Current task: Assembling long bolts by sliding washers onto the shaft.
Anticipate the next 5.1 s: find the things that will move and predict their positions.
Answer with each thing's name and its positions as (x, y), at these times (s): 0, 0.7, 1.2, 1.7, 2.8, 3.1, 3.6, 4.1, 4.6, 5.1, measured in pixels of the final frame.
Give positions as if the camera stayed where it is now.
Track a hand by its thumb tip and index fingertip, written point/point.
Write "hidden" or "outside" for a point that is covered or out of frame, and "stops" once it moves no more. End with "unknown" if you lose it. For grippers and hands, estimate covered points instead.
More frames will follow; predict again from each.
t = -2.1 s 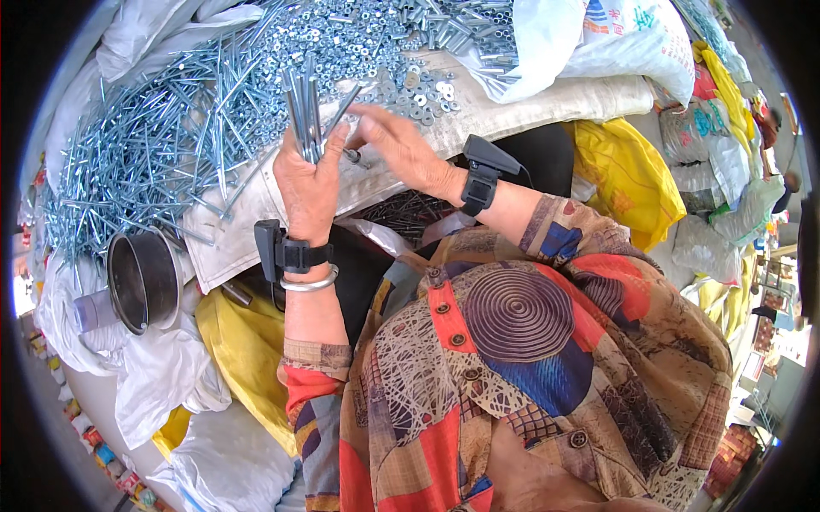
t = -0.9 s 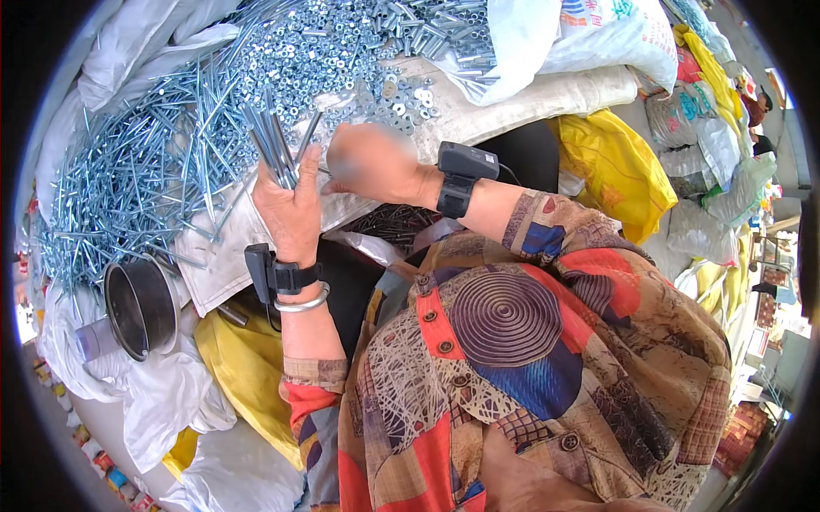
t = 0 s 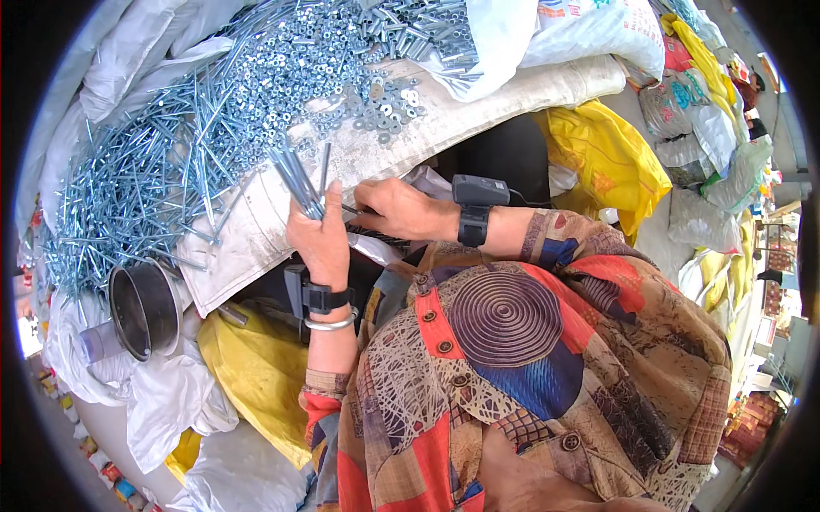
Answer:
bunch of long steel bolts: (299, 183) (291, 212) (299, 212) (299, 213) (313, 216) (313, 222) (329, 220) (336, 211) (334, 215) (264, 228)
long steel bolt: (324, 170) (318, 190) (328, 198) (330, 208) (350, 208) (345, 207) (369, 205) (384, 192) (372, 201) (297, 196)
short metal sleeve: hidden hidden hidden hidden hidden hidden hidden (400, 129) (374, 180) (299, 206)
left hand: (337, 182)/(325, 197) (311, 211)/(320, 224) (321, 213)/(329, 231) (320, 218)/(330, 231) (336, 220)/(342, 236) (338, 224)/(345, 238) (354, 224)/(358, 240) (369, 219)/(368, 234) (362, 213)/(368, 228) (289, 217)/(296, 226)
right hand: (359, 221)/(367, 206) (431, 70)/(428, 66) (399, 72)/(400, 64) (394, 39)/(400, 14) (397, 86)/(391, 65) (427, 63)/(416, 44) (444, 89)/(444, 83) (405, 137)/(396, 117) (375, 202)/(371, 171) (402, 133)/(391, 127)

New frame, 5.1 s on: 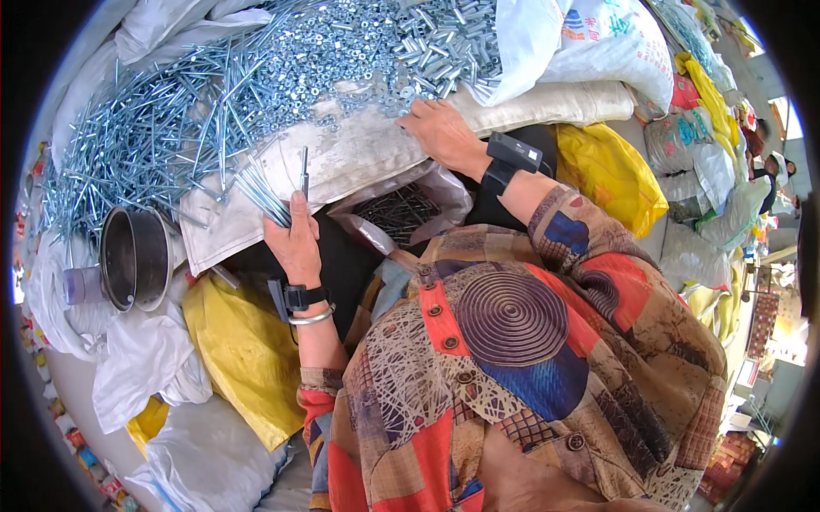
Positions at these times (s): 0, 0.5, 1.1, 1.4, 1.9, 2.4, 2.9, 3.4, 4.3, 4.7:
bunch of long steel bolts: (265, 200) (262, 206) (272, 203) (275, 200) (276, 197) (276, 199) (276, 204) (279, 202) (266, 147) (276, 126)
long steel bolt: (305, 173) (301, 186) (317, 181) (322, 175) (322, 171) (320, 174) (320, 178) (325, 176) (318, 141) (323, 150)
short metal sleeve: (305, 183) (301, 196) (315, 193) (318, 187) (320, 183) (318, 186) (318, 189) (323, 187) hidden hidden
flat steel washer: hidden hidden hidden (324, 153) (323, 150) (319, 175) (319, 178) (325, 176) hidden hidden
small hex nut: hidden hidden hidden hidden hidden hidden (309, 112) (326, 146) hidden hidden
left hand: (294, 192)/(297, 204) (292, 202)/(294, 216) (305, 200)/(300, 211) (312, 197)/(302, 209) (312, 194)/(301, 207) (310, 196)/(305, 210) (313, 197)/(308, 213) (315, 195)/(308, 212) (306, 148)/(299, 145) (319, 130)/(306, 135)
right hand: (415, 131)/(405, 124) (358, 123)/(356, 117) (342, 133)/(335, 129) (330, 156)/(327, 150) (334, 153)/(326, 143) (327, 105)/(322, 101) (316, 113)/(313, 106) (331, 157)/(323, 144) (327, 153)/(324, 144) (318, 162)/(333, 144)

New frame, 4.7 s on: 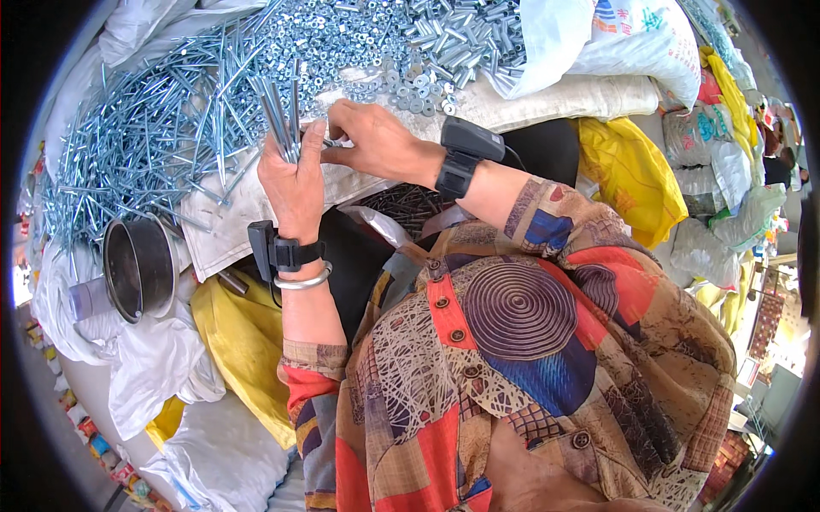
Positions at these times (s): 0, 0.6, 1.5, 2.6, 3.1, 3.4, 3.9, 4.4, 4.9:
bunch of long steel bolts: (277, 120) (273, 112) (289, 117) (316, 164) (334, 169) (341, 173) (325, 174) (275, 185) hidden
long steel bolt: (295, 109) (289, 100) (307, 101) (340, 141) (378, 152) (390, 155) (366, 162) (310, 174) hidden
short metal sleeve: hidden hidden hidden hidden (435, 81) (412, 110) (365, 175) (313, 185) hidden
left hand: (323, 123)/(310, 127) (318, 113)/(305, 121) (327, 119)/(314, 122) (340, 162)/(348, 174) (371, 175)/(365, 187) (382, 179)/(374, 193) (346, 176)/(356, 188) (293, 184)/(308, 192) unknown
right hand: (323, 154)/(339, 134) (345, 120)/(334, 102) (359, 94)/(341, 88) (448, 106)/(441, 98) (439, 89)/(434, 70) (416, 117)/(412, 96) (391, 156)/(386, 146) (394, 122)/(384, 115) (372, 113)/(365, 105)

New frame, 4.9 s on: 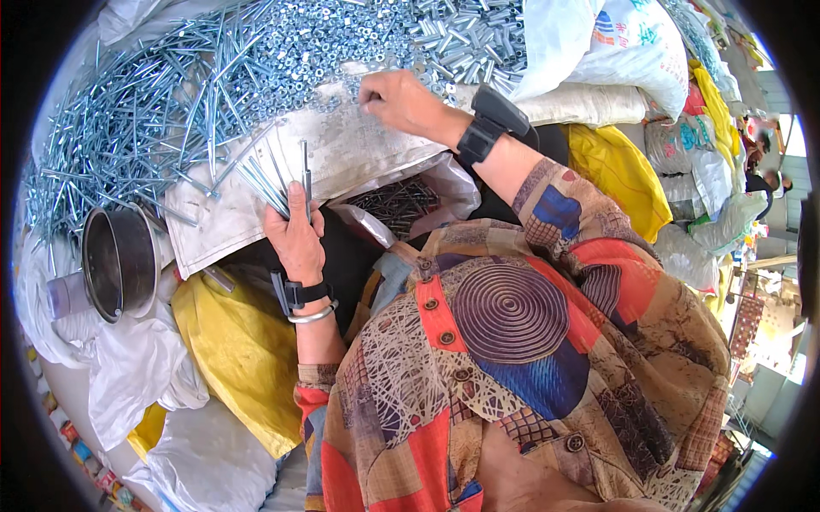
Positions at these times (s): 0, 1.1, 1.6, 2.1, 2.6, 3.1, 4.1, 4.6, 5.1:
bunch of long steel bolts: hidden (308, 172) (302, 175) (302, 176) (311, 174) (296, 170) (289, 108) (283, 105) (286, 111)
long steel bolt: hidden (358, 153) (344, 165) (342, 155) (359, 159) (357, 165) (329, 135) (325, 131) (333, 140)
flat steel washer: hidden (369, 131) (343, 165) (340, 166) (355, 167) hidden hidden hidden (340, 141)
small hex nut: hidden hidden hidden (334, 72) (365, 138) hidden hidden hidden hidden
right hand: (367, 109)/(361, 102) (373, 139)/(369, 126) (362, 89)/(353, 83) (341, 78)/(332, 71) (361, 147)/(356, 136) (362, 143)/(357, 145) (326, 153)/(340, 130) (333, 148)/(326, 112) (352, 104)/(330, 102)

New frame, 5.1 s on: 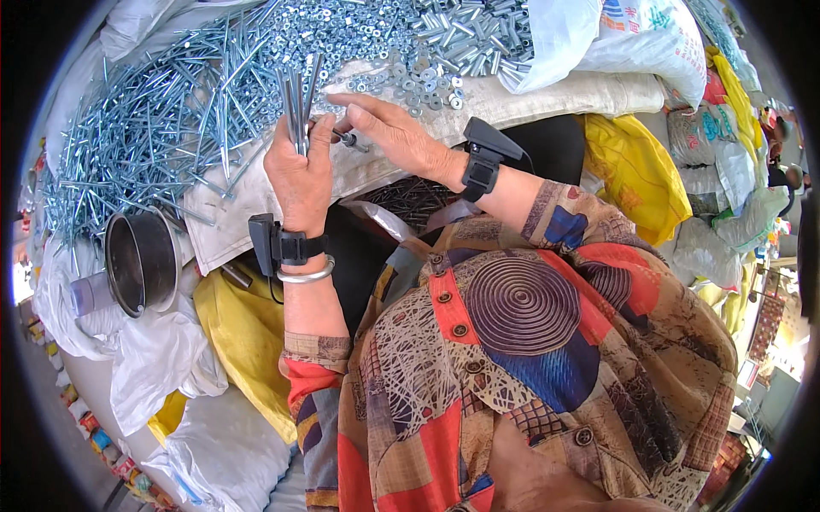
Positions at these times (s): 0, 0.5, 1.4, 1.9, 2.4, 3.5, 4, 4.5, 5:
bunch of long steel bolts: (295, 113) (297, 116) (298, 119) (295, 122) (335, 163) (344, 169) (343, 174) (283, 182) (285, 185)
long steel bolt: (313, 86) (313, 87) (313, 90) (316, 92) (373, 141) (387, 149) (387, 172) (320, 169) (323, 172)
short metal sleeve: hidden hidden hidden hidden hidden (407, 112) (381, 184) (320, 188) (322, 190)
left hand: (333, 117)/(317, 122) (335, 117)/(316, 125) (334, 120)/(314, 128) (328, 127)/(321, 140) (363, 167)/(361, 185) (375, 177)/(370, 194) (365, 179)/(366, 196) (300, 186)/(309, 195) (303, 188)/(314, 197)
right hand: (358, 103)/(339, 101) (368, 97)/(351, 86) (347, 153)/(351, 137) (366, 166)/(379, 148) (441, 58)/(441, 57) (412, 112)/(408, 118) (395, 141)/(385, 135) (395, 102)/(383, 96) (389, 111)/(385, 110)

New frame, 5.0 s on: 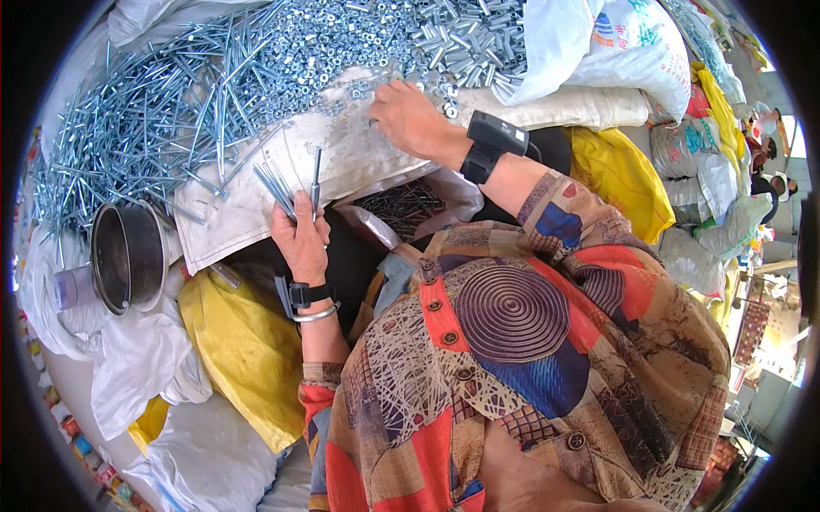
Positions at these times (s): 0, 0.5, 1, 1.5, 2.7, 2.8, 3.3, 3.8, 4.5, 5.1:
bunch of long steel bolts: (278, 189) (280, 189) (282, 187) hidden (309, 186) (309, 187) (308, 185) (309, 184) (320, 179) (272, 133)
long steel bolt: (316, 178) (321, 180) (324, 179) hidden (348, 166) (344, 165) (347, 165) (346, 160) (361, 162) (332, 130)
short metal sleeve: (315, 196) (318, 197) (322, 194) hidden (344, 182) (342, 183) (344, 187) (344, 183) hidden hidden
flat steel washer: hidden hidden hidden hidden (353, 142) (343, 175) (345, 175) (345, 173) hidden hidden
right hand: (383, 120)/(379, 119) (368, 93)/(363, 89) (372, 96)/(369, 94) (374, 90)/(371, 89) (367, 147)/(354, 138) (363, 138)/(351, 131) (344, 69)/(343, 70) (354, 113)/(343, 95) (361, 158)/(355, 163) (336, 148)/(337, 135)

